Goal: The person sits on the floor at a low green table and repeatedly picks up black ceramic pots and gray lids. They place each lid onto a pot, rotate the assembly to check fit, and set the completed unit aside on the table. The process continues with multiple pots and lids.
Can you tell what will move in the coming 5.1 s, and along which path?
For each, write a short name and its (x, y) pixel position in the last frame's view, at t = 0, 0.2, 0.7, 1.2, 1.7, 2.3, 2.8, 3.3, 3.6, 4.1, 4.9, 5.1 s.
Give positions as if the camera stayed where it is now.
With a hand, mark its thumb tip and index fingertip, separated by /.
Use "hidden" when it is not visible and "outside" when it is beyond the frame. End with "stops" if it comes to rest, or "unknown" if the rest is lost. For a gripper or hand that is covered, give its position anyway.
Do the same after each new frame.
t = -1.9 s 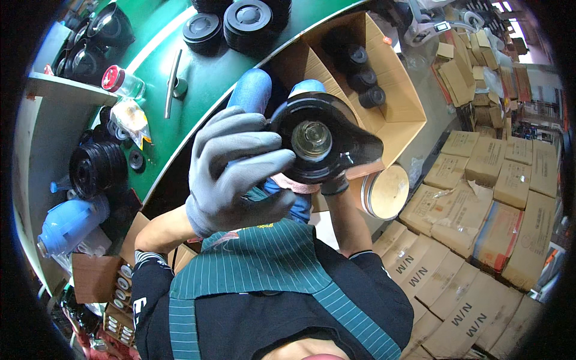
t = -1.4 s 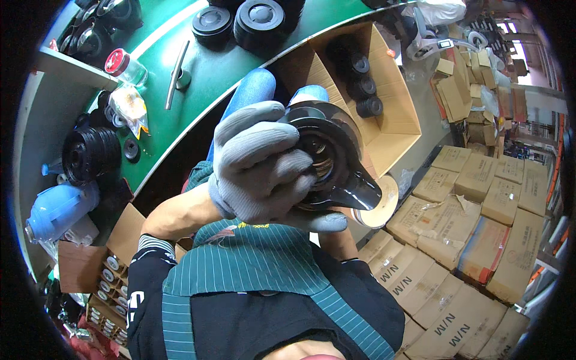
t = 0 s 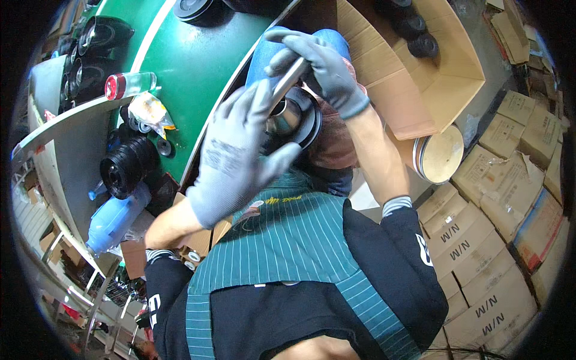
metal T-handle wrench: (283, 90) (294, 98) (273, 124) (285, 107) (221, 44) (182, 80) stops
glossy black pot: (292, 130) (292, 130) (292, 130) (292, 130) (292, 130) (290, 159) (287, 160) (275, 164) (277, 164) (294, 154) (173, 271) (175, 276)
round dark gray lid: (295, 119) (300, 123) (287, 143) (275, 134) (288, 129) (291, 125) (285, 127) (213, 48) (235, 39) (228, 41) stops
silvery glass liner: hidden hidden hidden hidden hidden hidden hidden (277, 133) (284, 127) (275, 124) (260, 121) (242, 135)
left hand: (284, 138)/(270, 80) (309, 144)/(278, 84) (282, 52)/(300, 81) (343, 51)/(333, 79) (195, 59)/(203, 45) (245, 87)/(256, 67) (291, 148)/(283, 94) (207, 48)/(226, 32) (205, 49)/(230, 44) (299, 193)/(266, 160) (196, 281)/(183, 266) (196, 275)/(189, 262)
right hand: (296, 39)/(269, 36) (289, 45)/(261, 45) (328, 191)/(336, 187) (280, 203)/(292, 193) (386, 105)/(363, 62) (352, 78)/(316, 71) (300, 112)/(294, 90) (293, 177)/(278, 132) (298, 165)/(286, 146) (386, 115)/(366, 101) (261, 118)/(237, 117) (244, 138)/(223, 133)

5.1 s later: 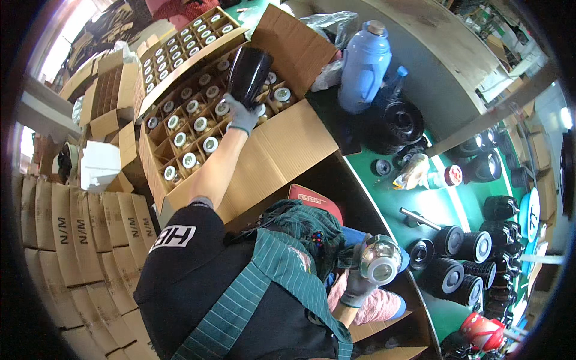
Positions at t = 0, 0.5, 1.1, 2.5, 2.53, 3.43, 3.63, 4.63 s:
silvery glass liner: (380, 260) (357, 218) (247, 133) hidden hidden hidden hidden hidden
glossy black pot: hidden hidden hidden hidden hidden (437, 249) (405, 258) (372, 218)
left hand: (228, 93)/(245, 91) (330, 230)/(347, 196) (220, 150)/(222, 141) (461, 188)/(469, 179) (471, 183)/(480, 173) (430, 228)/(445, 239) (385, 211)/(413, 206) (365, 208)/(372, 208)
right hand: (380, 264)/(383, 243) (388, 234)/(378, 214) (328, 168)/(316, 151) (412, 332)/(428, 332) (422, 330)/(436, 333) (411, 265)/(431, 265) (387, 280)/(400, 286) (405, 255)/(423, 264)

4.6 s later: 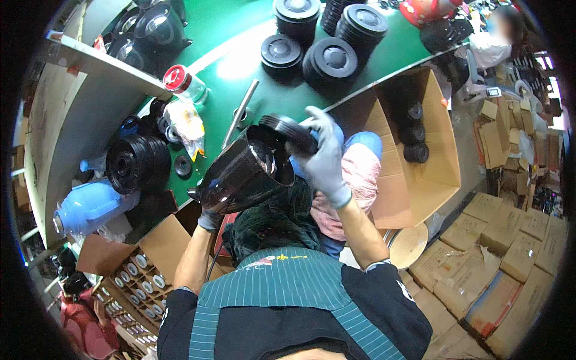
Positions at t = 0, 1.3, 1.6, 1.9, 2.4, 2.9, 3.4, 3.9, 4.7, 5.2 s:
round dark gray lid: (289, 134) (362, 219) (358, 233) (378, 219) (371, 202) (373, 195) (379, 187) (371, 184) (364, 204) (371, 198)
glossy black pot: (245, 173) (307, 208) (307, 222) (313, 208) (334, 226) (350, 223) (357, 214) (351, 211) (302, 213) (316, 210)
left hand: (230, 188)/(233, 172) (275, 198)/(289, 180) (289, 209)/(303, 192) (257, 191)/(265, 169) (276, 182)/(280, 159) (282, 184)/(294, 160) (283, 171)/(289, 148) (280, 180)/(295, 161) (269, 177)/(272, 156) (274, 173)/(280, 152)
right hand: (286, 149)/(304, 120) (331, 248)/(363, 189) (335, 267)/(354, 210) (360, 255)/(379, 180) (377, 190)/(372, 153) (384, 177)/(367, 152) (384, 191)/(375, 158) (380, 174)/(356, 147) (367, 220)/(369, 153) (374, 201)/(372, 154)

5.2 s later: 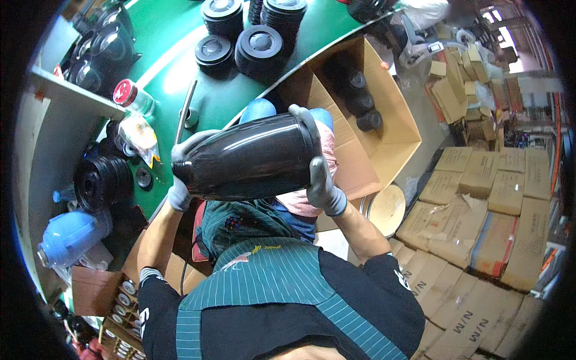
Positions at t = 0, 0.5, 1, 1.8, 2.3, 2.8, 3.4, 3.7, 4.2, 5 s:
metal T-handle wrench: (186, 112) (186, 112) (186, 112) (288, 143) (268, 155) (272, 162) (300, 163) (271, 173) (268, 162) (173, 105)
round dark gray lid: (311, 147) (335, 149) (299, 138) (289, 164) (268, 177) (275, 180) (275, 172) (282, 187) (272, 182) (275, 168)
glossy black pot: (248, 158) (275, 155) (295, 169) (273, 198) stops
left hand: (219, 155)/(220, 134) (229, 144)/(234, 128) (228, 191)/(243, 168) (275, 162)/(283, 133) (322, 211)/(324, 162) (254, 118)/(269, 122) (334, 126)/(340, 114) (280, 176)/(255, 159) (263, 171)/(251, 170) (180, 118)/(174, 122)
right hand: (314, 148)/(303, 108) (343, 162)/(329, 117) (301, 156)/(293, 124) (325, 108)/(305, 95) (241, 118)/(218, 125) (313, 174)/(298, 172) (275, 220)/(251, 195) (300, 101)/(269, 96) (269, 151)/(273, 144) (274, 198)/(286, 160)

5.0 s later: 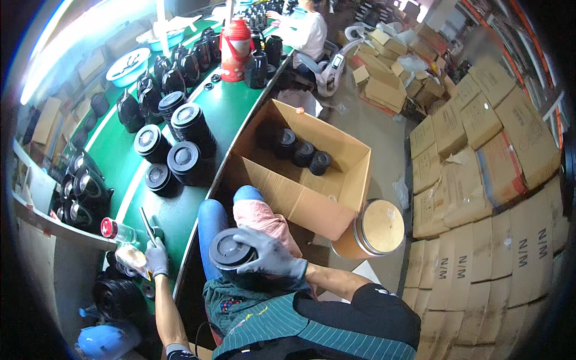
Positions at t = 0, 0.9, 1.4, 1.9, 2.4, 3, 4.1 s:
glossy black pot: (243, 267) (115, 138) (129, 122) stops
glossy black pot: hidden (78, 159) (81, 174) (80, 135) (156, 237) (176, 254) (176, 247)
round dark gray lid: (157, 176) (157, 176) (157, 176) (157, 176) (157, 176) (157, 176) (200, 218)
left hand: (158, 238)/(156, 243) (121, 145)/(114, 130) (82, 156)/(80, 159) (78, 149)/(76, 134) (135, 252)/(127, 233) (174, 273)/(163, 262) (165, 267)/(162, 257)
right hand: (241, 270)/(238, 237) (242, 204)/(223, 221) (242, 210)/(227, 224) (197, 213)/(185, 204) (187, 250)/(176, 232) (175, 191)/(170, 179) (211, 245)/(187, 204)

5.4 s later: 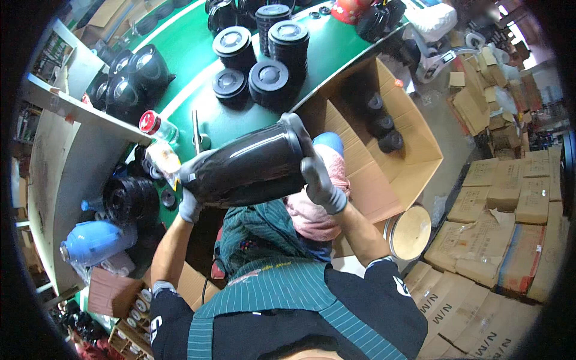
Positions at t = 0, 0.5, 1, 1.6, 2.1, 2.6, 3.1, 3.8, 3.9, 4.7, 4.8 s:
metal T-handle wrench: (197, 138) (197, 138) (197, 138) (197, 138) (213, 125) (294, 163) (284, 167) (296, 184) (299, 186) (226, 134) (217, 139)
glossy black pot: (243, 168) (242, 186) (260, 188) (314, 190) (290, 198) (283, 203) (283, 203) (283, 203) (283, 203) (281, 221) (280, 219)
round dark gray lid: (299, 148) (304, 171) (307, 176) (341, 164) (288, 180) (304, 196) (288, 193) (289, 205) (289, 207) (289, 202) (287, 199)
left hand: (209, 171)/(211, 157) (216, 175)/(221, 157) (221, 177)/(222, 156) (270, 202)/(271, 176) (213, 142)/(210, 130) (317, 208)/(313, 161) (283, 184)/(276, 151) (308, 149)/(316, 169) (319, 152)/(324, 171) (208, 139)/(219, 156) (209, 150)/(217, 163)
right hand: (301, 161)/(290, 117) (295, 144)/(283, 139) (307, 158)/(292, 153) (342, 162)/(331, 149) (308, 158)/(300, 142) (288, 137)/(273, 135) (285, 141)/(271, 140) (304, 248)/(315, 244) (297, 255)/(309, 248) (290, 231)/(301, 185) (285, 232)/(295, 189)

